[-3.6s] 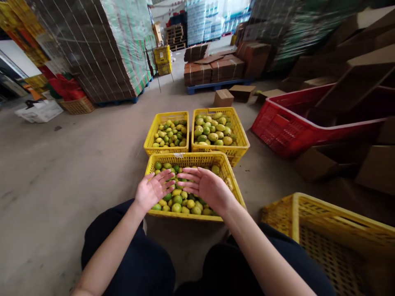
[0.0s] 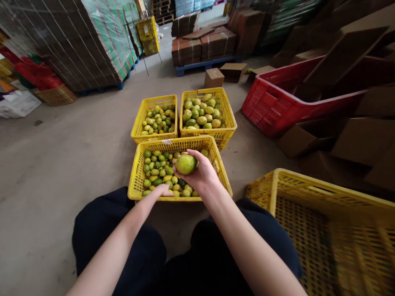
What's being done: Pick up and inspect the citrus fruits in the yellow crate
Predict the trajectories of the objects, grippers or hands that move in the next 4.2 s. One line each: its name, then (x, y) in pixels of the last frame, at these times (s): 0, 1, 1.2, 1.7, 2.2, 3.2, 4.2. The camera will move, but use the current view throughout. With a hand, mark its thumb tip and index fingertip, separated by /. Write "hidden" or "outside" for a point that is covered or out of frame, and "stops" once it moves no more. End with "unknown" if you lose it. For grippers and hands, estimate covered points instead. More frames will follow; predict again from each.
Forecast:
large green-yellow lemon: (186, 164) (180, 162) (176, 163) (165, 159) (167, 157) (166, 167) (169, 170)
left hand: (173, 178)/(173, 181) (151, 151)/(151, 151) (150, 147)/(148, 153) (147, 151)/(146, 154) (145, 150)/(147, 150) (146, 150)/(151, 152) (152, 153)/(152, 161)
right hand: (186, 151)/(187, 153) (179, 149)/(174, 152) (175, 151)/(170, 152) (168, 152)/(161, 157) (167, 152)/(168, 150) (164, 152)/(160, 160) (166, 157)/(162, 162)

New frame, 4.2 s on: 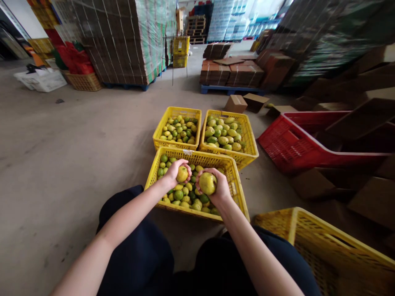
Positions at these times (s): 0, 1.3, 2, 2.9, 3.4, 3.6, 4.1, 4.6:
large green-yellow lemon: (207, 183) (207, 172) (204, 169) (190, 172) (195, 171) stops
small deep-yellow lemon: (181, 174) (182, 169) (173, 165) (176, 162) (179, 168) (179, 169) (180, 172) (179, 173)
left hand: (187, 162)/(188, 170) (183, 160)/(188, 162) (170, 158)/(177, 159) (177, 159)/(173, 156) (181, 163)/(184, 161) (181, 162)/(182, 164) (183, 165)/(185, 165) (183, 166)/(185, 166)
right hand: (206, 170)/(201, 174) (212, 169)/(205, 164) (206, 161)/(201, 163) (190, 167)/(195, 165) (197, 166)/(196, 163) (197, 166)/(199, 164) (195, 166)/(196, 162) (193, 167)/(198, 165)

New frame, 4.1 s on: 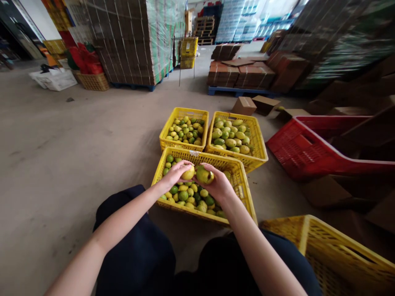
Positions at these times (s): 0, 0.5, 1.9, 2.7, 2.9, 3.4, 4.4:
right hand: (204, 167)/(205, 164) (202, 168)/(206, 167) (204, 163)/(200, 164) (201, 163)/(199, 168) stops

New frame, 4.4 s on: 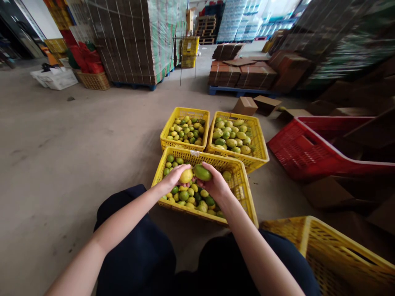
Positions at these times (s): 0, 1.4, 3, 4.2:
large green-yellow lemon: (202, 173) (237, 176) hidden hidden
small deep-yellow lemon: (186, 176) (174, 134) hidden hidden
left hand: (190, 165)/(194, 172) (179, 137)/(177, 142) (182, 183)/(177, 179) (181, 185)/(176, 181)
right hand: (202, 163)/(197, 169) (240, 165)/(236, 169) unknown

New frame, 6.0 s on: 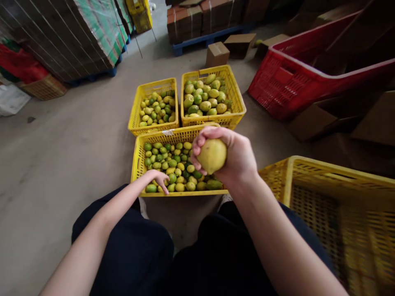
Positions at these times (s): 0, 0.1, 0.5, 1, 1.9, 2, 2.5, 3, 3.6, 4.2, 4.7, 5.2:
large yellow lemon with green patch: (212, 155) (207, 159) (192, 151) (179, 153) (171, 146) (169, 146) (162, 144) (158, 144) (154, 164) (155, 126) (174, 119) (173, 118)
small pale-yellow lemon: hidden hidden hidden hidden (157, 147) (156, 147) (151, 146) (149, 147) (136, 159) (114, 140) (153, 128) (158, 126)
right hand: (205, 135)/(203, 143) (201, 138)/(200, 145) (186, 146)/(187, 158) (179, 129)/(172, 146) (177, 149)/(172, 131) (176, 150)/(171, 131) (165, 142)/(164, 130) (156, 141)/(161, 133) (146, 161)/(157, 150) (157, 115)/(149, 121) (178, 107)/(175, 112) unknown

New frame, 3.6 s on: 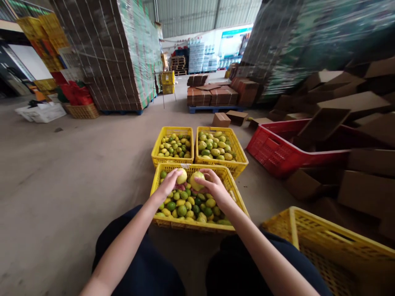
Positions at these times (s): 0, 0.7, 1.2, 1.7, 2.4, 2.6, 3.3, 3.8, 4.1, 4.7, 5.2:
large yellow lemon with green patch: (197, 181) (201, 156) (213, 155) (210, 154) (208, 153) (202, 151) (209, 157) (206, 156) (203, 155) (200, 156) (200, 157)
small pale-yellow lemon: (180, 176) (173, 159) (195, 158) (193, 158) (190, 155) (185, 152) (196, 156) (195, 156) (189, 155) (182, 157) (181, 157)
left hand: (183, 170)/(186, 174) (171, 150)/(177, 152) (190, 152)/(196, 149) (187, 153)/(196, 151) (194, 152)/(189, 150) (191, 152)/(178, 147) (200, 160)/(194, 151) (194, 155)/(192, 152) (193, 155)/(189, 153) (181, 154)/(179, 153) (177, 150)/(186, 156)
right hand: (195, 177)/(200, 172) (203, 151)/(198, 153) (217, 149)/(213, 152) unknown

